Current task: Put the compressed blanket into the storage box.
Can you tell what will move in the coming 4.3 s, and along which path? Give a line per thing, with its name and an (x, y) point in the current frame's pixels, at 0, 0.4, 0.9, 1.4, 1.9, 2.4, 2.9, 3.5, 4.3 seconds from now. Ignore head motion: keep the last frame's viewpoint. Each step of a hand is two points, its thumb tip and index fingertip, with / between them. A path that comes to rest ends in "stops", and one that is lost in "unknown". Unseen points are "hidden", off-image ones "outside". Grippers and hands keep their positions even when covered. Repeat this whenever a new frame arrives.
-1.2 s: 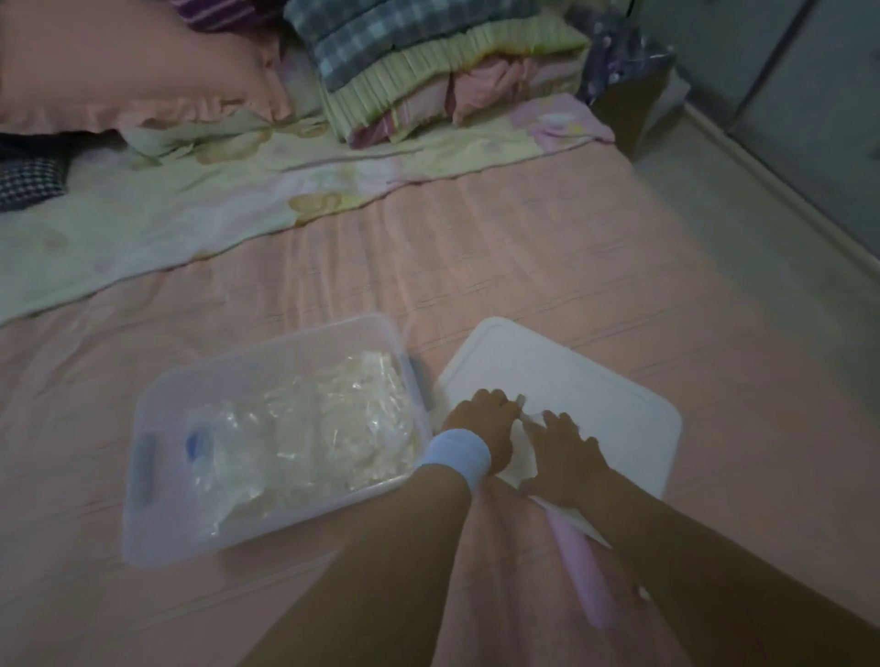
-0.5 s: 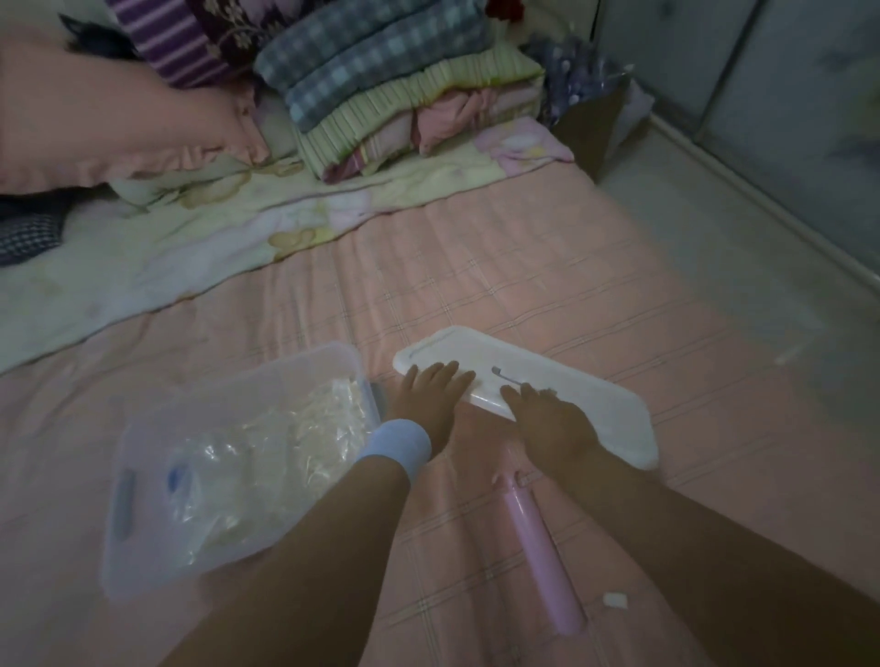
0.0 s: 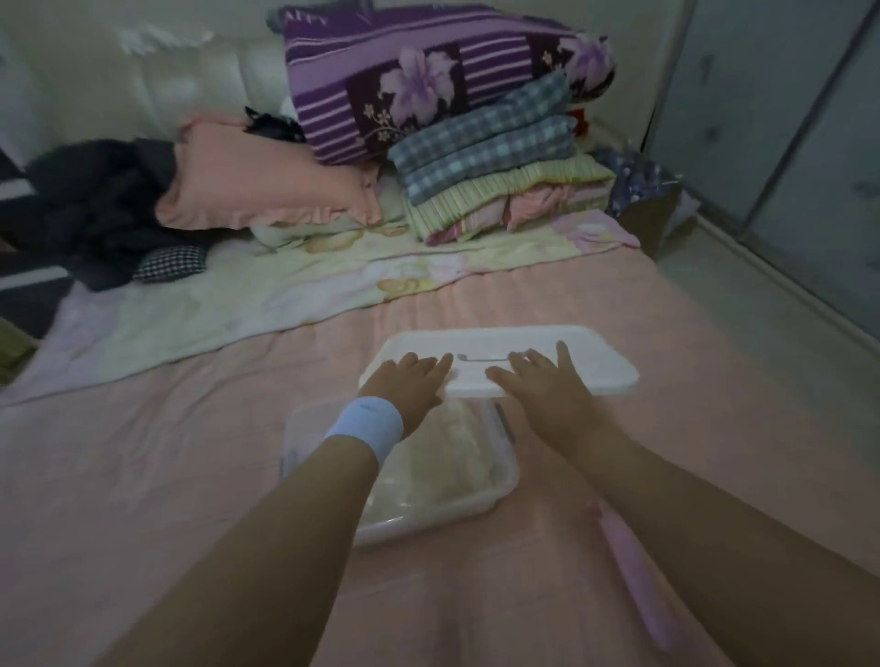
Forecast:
white box lid with grey handle: (498, 360) (384, 419) (380, 447) (390, 450) (397, 450) (398, 448) (396, 449) (396, 450) (318, 417)
clear plastic storage box: (406, 461) (406, 461) (406, 461) (406, 461) (406, 461) (406, 461) (406, 461) (398, 469) (320, 434)
left hand: (438, 391)/(448, 345) (331, 491)/(335, 439) (354, 494)/(347, 455) (417, 435)/(405, 410) (447, 469)/(441, 414) (344, 455)/(344, 425) (290, 496)/(288, 483) (338, 464)/(286, 452) (256, 439)/(218, 415)
right hand: (540, 400)/(506, 381) (443, 464)/(405, 447) (419, 483)/(410, 440) (481, 432)/(480, 409) (494, 433)/(498, 430) (375, 471)/(373, 419) (357, 514)/(342, 454) (457, 439)/(494, 391) (376, 422)/(404, 369)

